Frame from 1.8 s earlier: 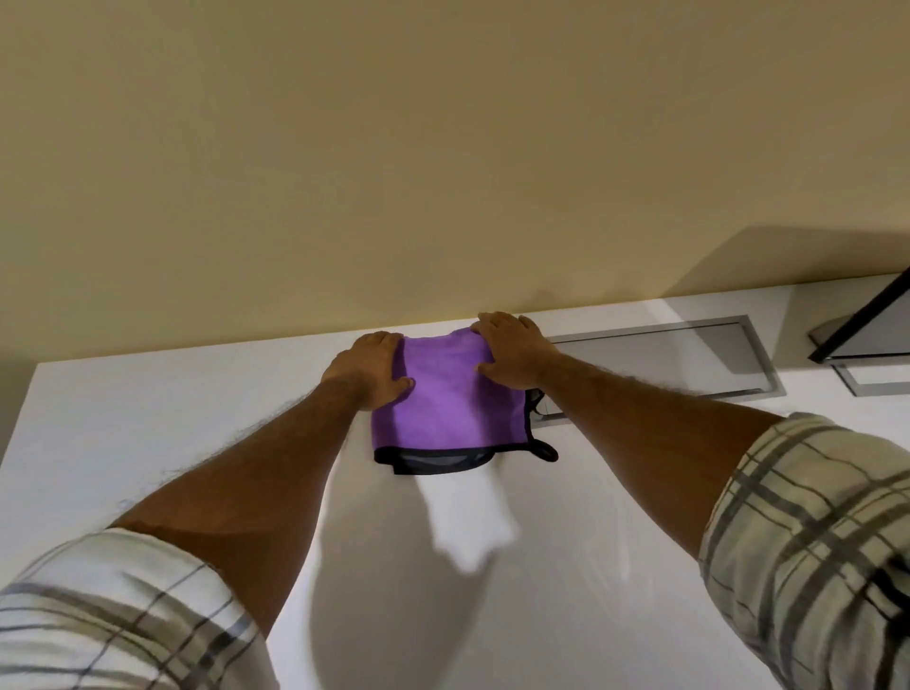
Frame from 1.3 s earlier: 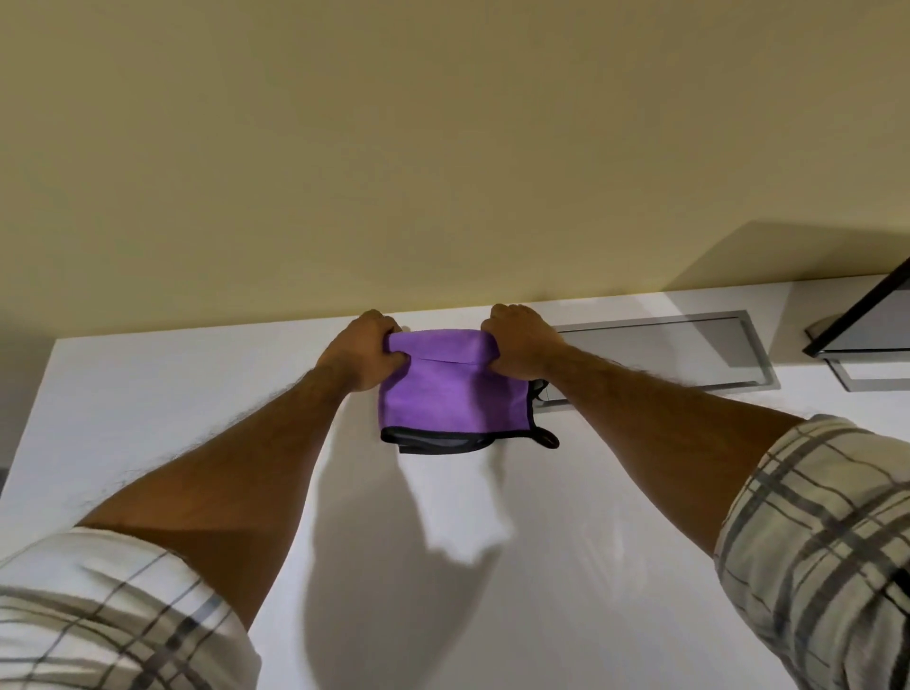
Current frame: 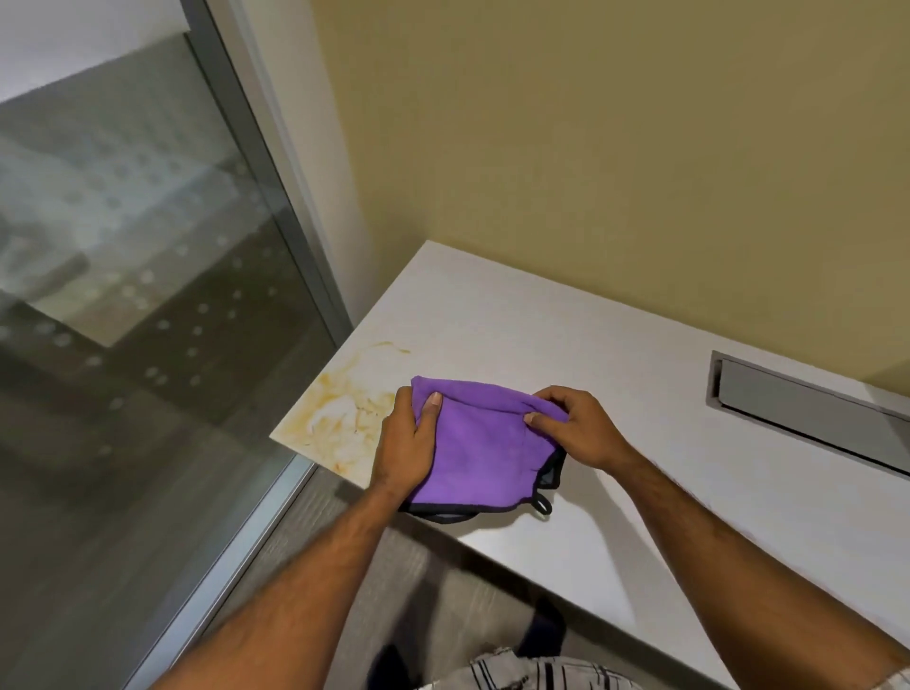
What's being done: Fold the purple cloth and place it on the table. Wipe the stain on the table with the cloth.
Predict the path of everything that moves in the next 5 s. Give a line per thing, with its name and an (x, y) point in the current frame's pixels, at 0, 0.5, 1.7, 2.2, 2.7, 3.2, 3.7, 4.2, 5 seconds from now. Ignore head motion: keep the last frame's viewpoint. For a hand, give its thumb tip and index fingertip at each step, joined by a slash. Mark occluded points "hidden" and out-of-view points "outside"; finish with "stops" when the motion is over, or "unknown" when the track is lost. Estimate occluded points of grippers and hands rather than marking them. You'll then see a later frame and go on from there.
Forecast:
purple cloth with black trim: (481, 447) (411, 475) (413, 452) (420, 444) (423, 443) (408, 458) (404, 461) (392, 454) (344, 430)
left hand: (434, 392)/(435, 397) (356, 443)/(357, 439) (323, 491)/(306, 452) (279, 503)/(261, 476) (270, 525)/(250, 503) (234, 530)/(214, 504) (229, 555)/(200, 523) (222, 568)/(190, 535) (220, 569)/(181, 540)
right hand: (529, 416)/(527, 412) (443, 442)/(448, 434) (375, 457)/(395, 426) (370, 450)/(396, 412) (362, 461)/(397, 414) (362, 471)/(395, 427) (371, 491)/(384, 448) (365, 489)/(373, 447) (302, 464)/(314, 419)

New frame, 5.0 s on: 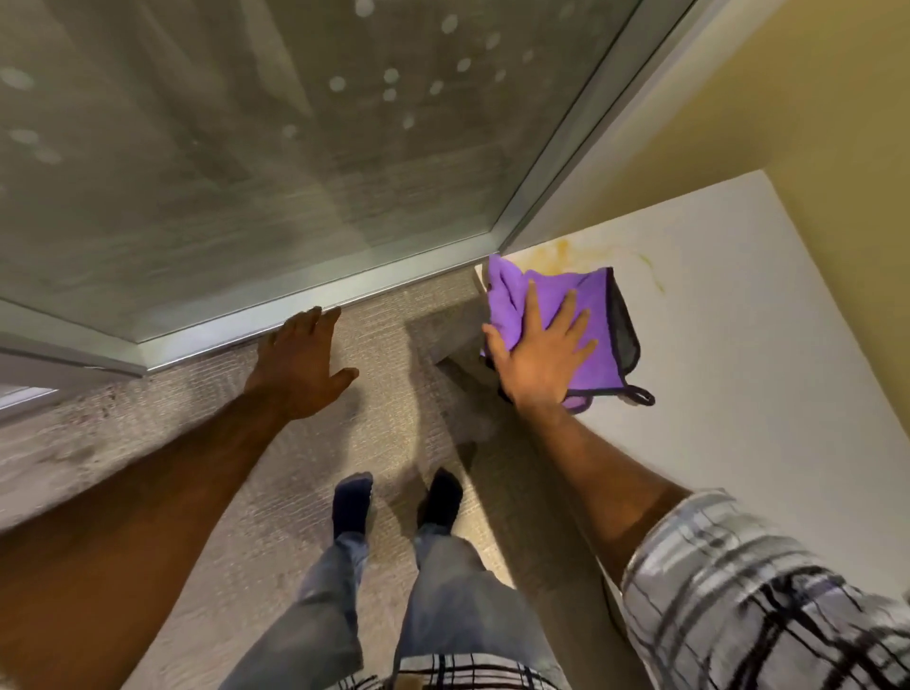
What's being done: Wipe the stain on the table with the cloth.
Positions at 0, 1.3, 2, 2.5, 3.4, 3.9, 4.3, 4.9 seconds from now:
purple cloth with black trim: (559, 330) (529, 280) (490, 275) (502, 284) (513, 294) (530, 317) (527, 302) (538, 333)
left hand: (358, 369)/(333, 307) (348, 392)/(327, 340) (316, 389)/(296, 353) (309, 404)/(292, 374) (315, 410)/(296, 379) (333, 407)/(320, 373) (347, 400)/(334, 363) (345, 409)/(331, 375)
right hand: (492, 329)/(535, 290) (479, 303)/(496, 263) (434, 278)/(482, 280) (444, 294)/(466, 272) (490, 349)/(482, 322) (482, 354)/(504, 302) (502, 358)/(494, 315) (491, 381)/(497, 352)

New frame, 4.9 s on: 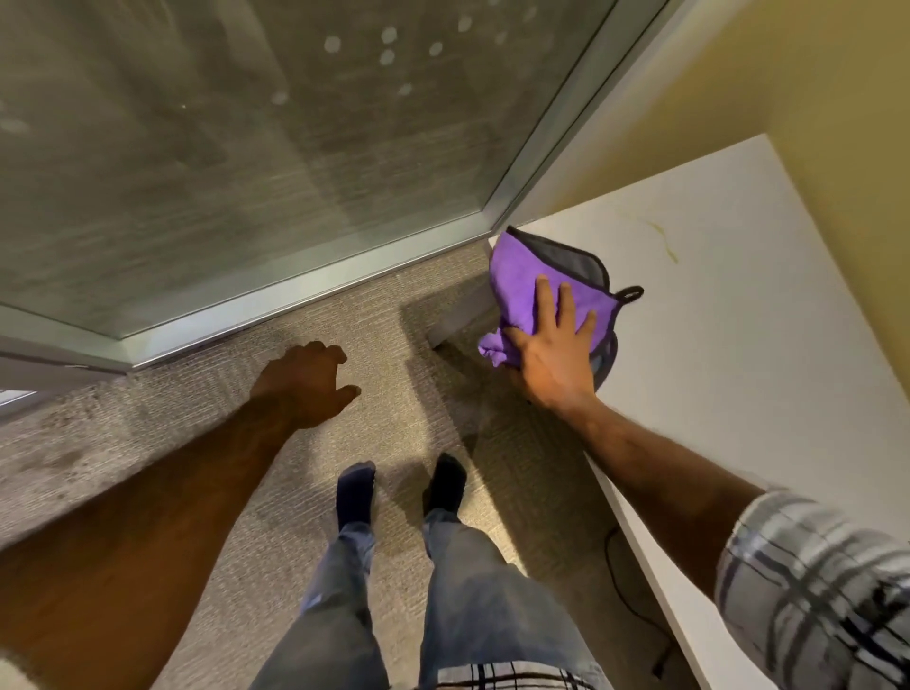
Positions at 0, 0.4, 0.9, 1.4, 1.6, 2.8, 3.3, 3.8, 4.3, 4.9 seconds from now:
purple cloth with black trim: (553, 303) (515, 251) (534, 297) (603, 414) (593, 385) (634, 420) (682, 360) (703, 260) (644, 195) (499, 247)
left hand: (359, 388)/(341, 355) (340, 401)/(324, 367) (354, 404)/(343, 364) (389, 373)/(376, 337) (403, 363)/(388, 326) (462, 374)/(439, 282) (492, 376)/(469, 305) (470, 352)/(450, 286) (463, 346)/(439, 283) (440, 382)/(412, 319)
right hand: (507, 354)/(510, 324) (469, 292)/(478, 251) (507, 356)/(502, 336) (567, 480)/(564, 428) (548, 449)/(549, 398) (602, 456)/(616, 423) (635, 344)/(698, 336) (664, 231)/(718, 233) (603, 188)/(635, 172) (470, 299)/(466, 254)

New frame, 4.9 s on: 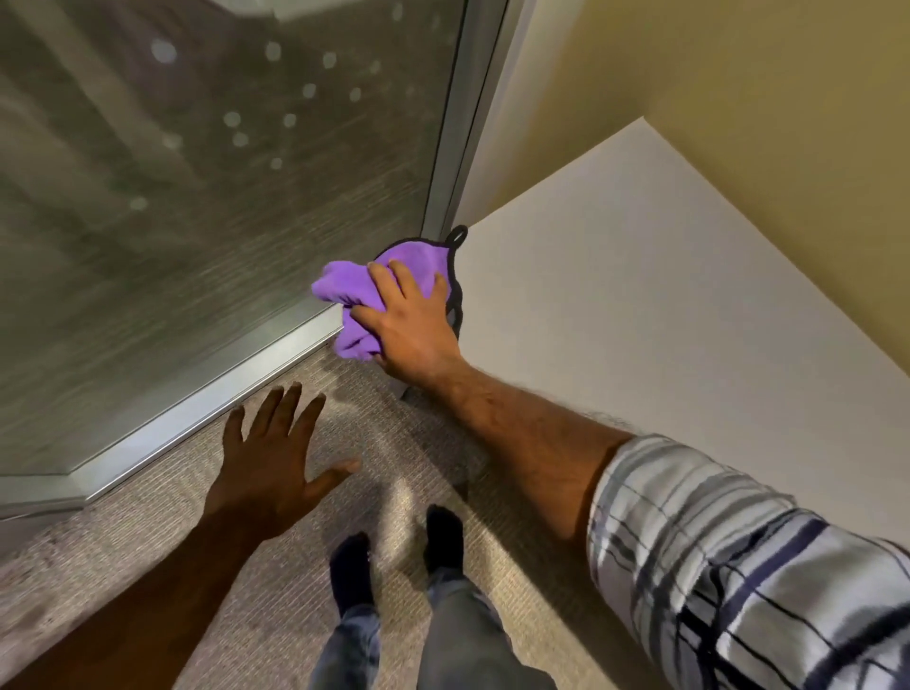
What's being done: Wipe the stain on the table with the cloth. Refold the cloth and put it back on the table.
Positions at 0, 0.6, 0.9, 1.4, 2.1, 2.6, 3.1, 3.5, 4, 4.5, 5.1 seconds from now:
purple cloth with black trim: (391, 296) (523, 439) (569, 486) (588, 444) (562, 387) (536, 436) (592, 460) (759, 452) outside outside outside
left hand: (350, 457)/(316, 394) (363, 463)/(328, 393) (381, 443)/(354, 362) (404, 447)/(373, 371) (459, 415)/(428, 348) (512, 452)/(473, 454) (583, 458)/(612, 408) (785, 366)/(891, 340) outside outside outside
right hand: (375, 357)/(359, 312) (523, 506)/(503, 458) (546, 562)/(549, 506) (552, 474)/(574, 433) (513, 430)/(530, 384) (473, 495)/(505, 436) (522, 516)/(604, 434) (724, 461)/(875, 423) outside outside outside

